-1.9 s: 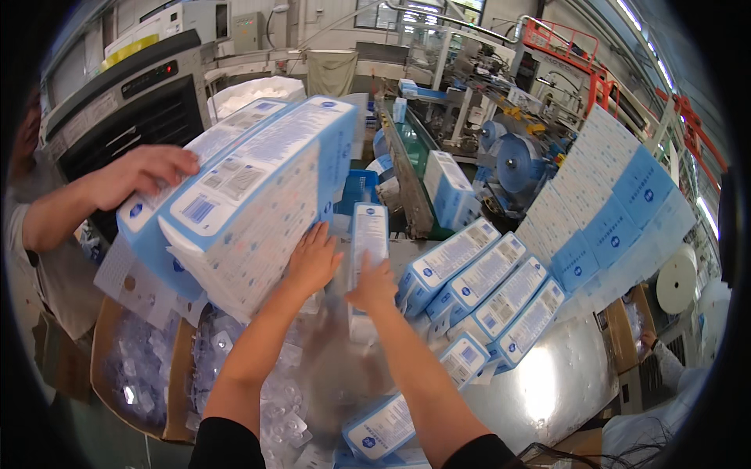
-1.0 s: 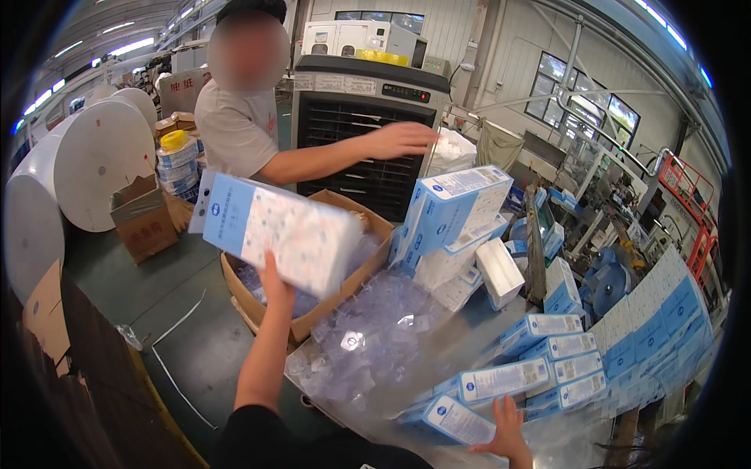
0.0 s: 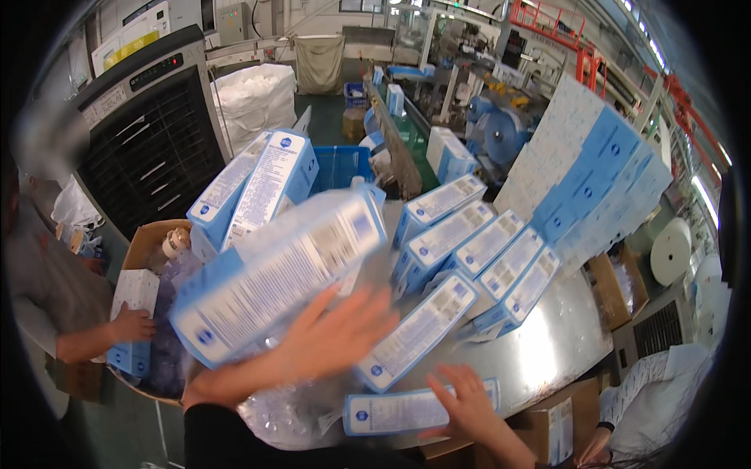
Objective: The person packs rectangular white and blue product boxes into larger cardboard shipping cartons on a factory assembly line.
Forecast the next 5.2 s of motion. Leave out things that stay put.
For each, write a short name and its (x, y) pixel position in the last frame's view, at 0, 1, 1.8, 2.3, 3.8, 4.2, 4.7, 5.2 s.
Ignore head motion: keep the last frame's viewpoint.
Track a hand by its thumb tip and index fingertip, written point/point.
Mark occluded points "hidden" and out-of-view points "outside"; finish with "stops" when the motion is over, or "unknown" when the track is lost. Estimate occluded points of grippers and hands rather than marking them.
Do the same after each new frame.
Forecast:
blue and white tissue pack: (413, 412) (436, 427) (438, 441) (438, 441) (438, 441) (438, 441) (438, 441) hidden
blue and white tissue pack: (282, 276) (325, 328) (494, 386) (442, 407) outside outside outside hidden
blue and white tissue pack: (417, 331) (417, 331) (417, 331) (417, 331) (420, 346) (424, 422) outside outside
blue and white tissue pack: (446, 240) (446, 240) (446, 240) (446, 240) (446, 240) (436, 283) (533, 377) outside
brown cardboard carton: (464, 453) (464, 453) (464, 453) (464, 453) outside outside stops
left hand: (348, 321)/(346, 271) (306, 348)/(322, 281) (476, 373)/(487, 363) (430, 415)/(439, 379) (383, 368)/(397, 320) (432, 302)/(456, 267) (456, 396)/(485, 360) outside
right hand: (419, 429)/(422, 378) (440, 426)/(416, 418) (440, 417)/(454, 392) (452, 435)/(442, 416) outside/(448, 446) (426, 430)/(425, 400) unknown

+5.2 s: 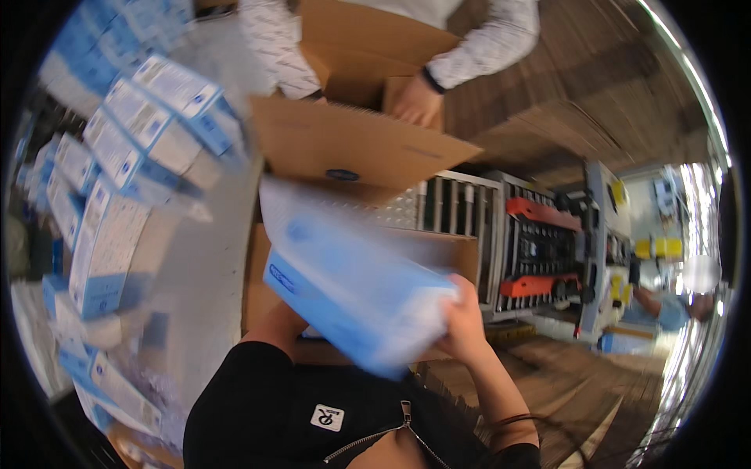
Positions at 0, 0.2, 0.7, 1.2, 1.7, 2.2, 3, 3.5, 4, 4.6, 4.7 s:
blue and white tissue pack: (358, 287) (374, 262) (366, 263) (355, 264) (355, 264) (355, 264) (355, 264) hidden hidden hidden hidden
blue and white tissue pack: (329, 323) (370, 337) (369, 330) (369, 330) (369, 330) (369, 330) (369, 330) (369, 330) (369, 330) hidden hidden
blue and white tissue pack: (106, 246) (106, 246) (106, 246) (106, 246) (106, 246) (143, 319) (468, 269) (481, 265) (430, 269) (430, 269) hidden
blue and white tissue pack: (65, 211) (65, 211) (65, 211) (65, 211) (65, 211) (65, 211) (111, 252) (219, 288) (464, 315) (464, 315) hidden
brown cardboard carton: (358, 287) (358, 287) (358, 287) (358, 287) (358, 287) (358, 287) (358, 287) (358, 287) (389, 302) (408, 288) (407, 292)
left hand: (376, 290)/(373, 272) (370, 310)/(369, 296) (152, 364)/(143, 362) (190, 351)/(183, 336) (336, 307)/(336, 289) (152, 328)/(126, 289) (117, 311)/(99, 277) (351, 316)/(365, 291) (319, 296)/(307, 270) (387, 264)/(400, 238) (357, 297)/(376, 272)
right hand: (440, 311)/(446, 275) (395, 268)/(373, 253) (194, 315)/(181, 310) (225, 331)/(215, 328) (374, 305)/(367, 296) (322, 284)/(313, 275) (512, 359)/(524, 305) (458, 332)/(466, 302) (436, 288)/(470, 266) (434, 304)/(474, 284) (449, 296)/(472, 288)

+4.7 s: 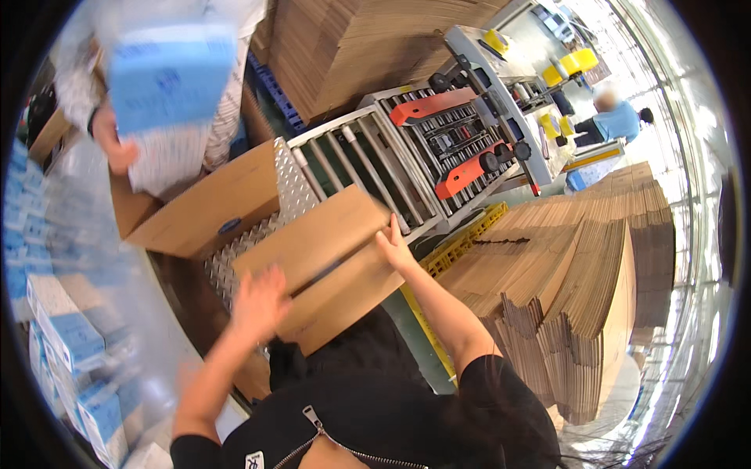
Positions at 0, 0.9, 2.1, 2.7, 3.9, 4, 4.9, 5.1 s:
brown cardboard carton: (323, 267) (436, 131) (533, 178) hidden hidden hidden hidden hidden
brown cardboard carton: hidden hidden (346, 178) (308, 269) (361, 240) (294, 278) (269, 285) (284, 286)
left hand: (281, 305)/(279, 274) (391, 136)/(369, 127) (172, 295)/(161, 254) (198, 357)/(190, 365) (307, 315)/(290, 287) (356, 325)/(331, 280) (100, 361)/(61, 340) (109, 349)/(83, 326)
right hand: (368, 240)/(389, 215) (422, 158)/(423, 149) (379, 304)/(398, 266) (408, 300)/(419, 287) (445, 200)/(414, 201) (438, 207)/(412, 207) (340, 261)/(334, 230) (246, 281)/(211, 233)

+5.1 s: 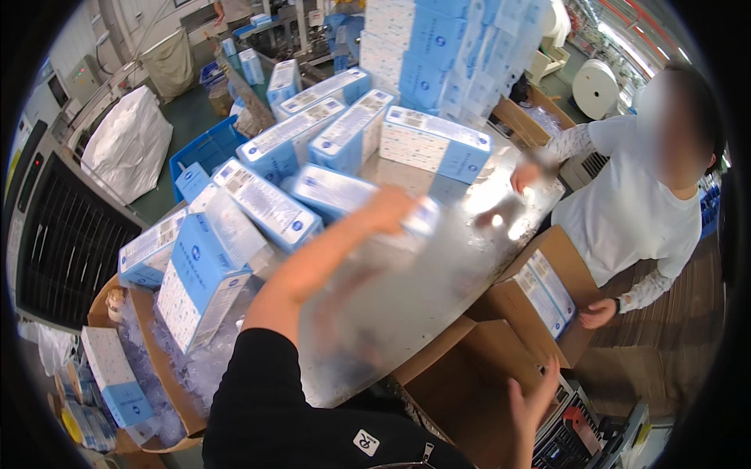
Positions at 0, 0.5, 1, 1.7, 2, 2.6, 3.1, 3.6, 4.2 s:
blue and white tissue pack: (358, 199) (455, 297) (578, 450) (507, 400) (461, 392) (471, 377) hidden hidden hidden
blue and white tissue pack: (268, 205) (280, 218) (344, 268) (441, 410) (447, 408) (447, 408) hidden hidden hidden
blue and white tissue pack: (352, 131) (352, 131) (352, 131) (352, 131) (352, 131) (375, 292) (407, 342) (572, 462) (474, 385)
blue and white tissue pack: (291, 138) (291, 138) (291, 138) (291, 138) (291, 138) (291, 138) (363, 251) (516, 408) (452, 417)
left hand: (401, 234)/(419, 203) (337, 268)/(326, 254) (334, 267)/(336, 219) (405, 408)/(410, 408) (396, 230)/(395, 202) (356, 256)/(349, 199) (342, 281)/(356, 229) (452, 405)/(494, 391) (453, 408)/(462, 398)
right hand: (509, 385)/(547, 360) (463, 307)/(488, 256) outside/(570, 456) (494, 422)/(501, 399) (434, 402)/(449, 377) (412, 308)/(392, 276) (425, 351)/(411, 334) outside (476, 389)/(474, 373)

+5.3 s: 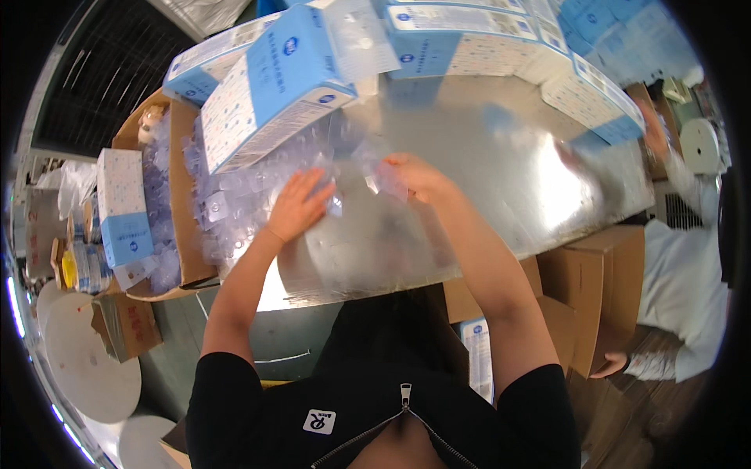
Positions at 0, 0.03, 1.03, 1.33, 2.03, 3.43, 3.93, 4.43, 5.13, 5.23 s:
brown cardboard carton: (505, 322) (505, 322) (505, 322) (505, 322) (505, 322) (493, 359) (510, 400) (505, 394) outside outside
blue and white tissue pack: (458, 47) (458, 47) (458, 47) (463, 76) (544, 241) (522, 362) (522, 362) hidden hidden hidden
blue and white tissue pack: hidden hidden (478, 29) (478, 29) (475, 64) (472, 356) (472, 356) hidden hidden hidden
left hand: (317, 214)/(329, 190) (316, 208)/(326, 183) (394, 148)/(417, 114) (458, 96)/(496, 62) (455, 79)/(508, 67) (455, 262)/(473, 241) (489, 346)/(504, 344) (492, 340)/(511, 332) (535, 418)/(548, 402) (537, 420)/(550, 406)
right hand: (374, 180)/(371, 180) (382, 176)/(377, 177) (478, 286)/(483, 279) (515, 297)/(530, 289) (548, 292)/(596, 264) (479, 436)/(486, 435) (458, 425)/(468, 407) (486, 411)/(484, 420) (512, 453)/(519, 456) (491, 450)/(497, 453)

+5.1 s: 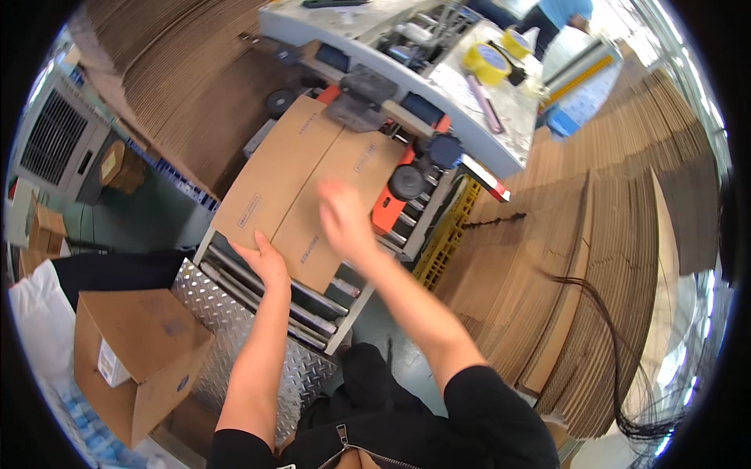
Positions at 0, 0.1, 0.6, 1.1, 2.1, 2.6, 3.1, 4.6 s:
brown cardboard carton: (307, 190) (322, 178) (371, 213) hidden hidden hidden hidden hidden
brown cardboard carton: hidden hidden (645, 431) outside outside outside outside outside
left hand: (258, 228)/(231, 229) (262, 211)/(235, 210) (363, 380)/(369, 369) outside/(166, 464) outside (221, 452)/(213, 431) outside/(286, 450) outside
right hand: (325, 215)/(320, 195) (337, 297)/(333, 284) (565, 418)/(594, 407) (342, 466)/(330, 452) outside/(266, 468) (282, 442)/(244, 421) (305, 366)/(294, 332) outside/(136, 465)

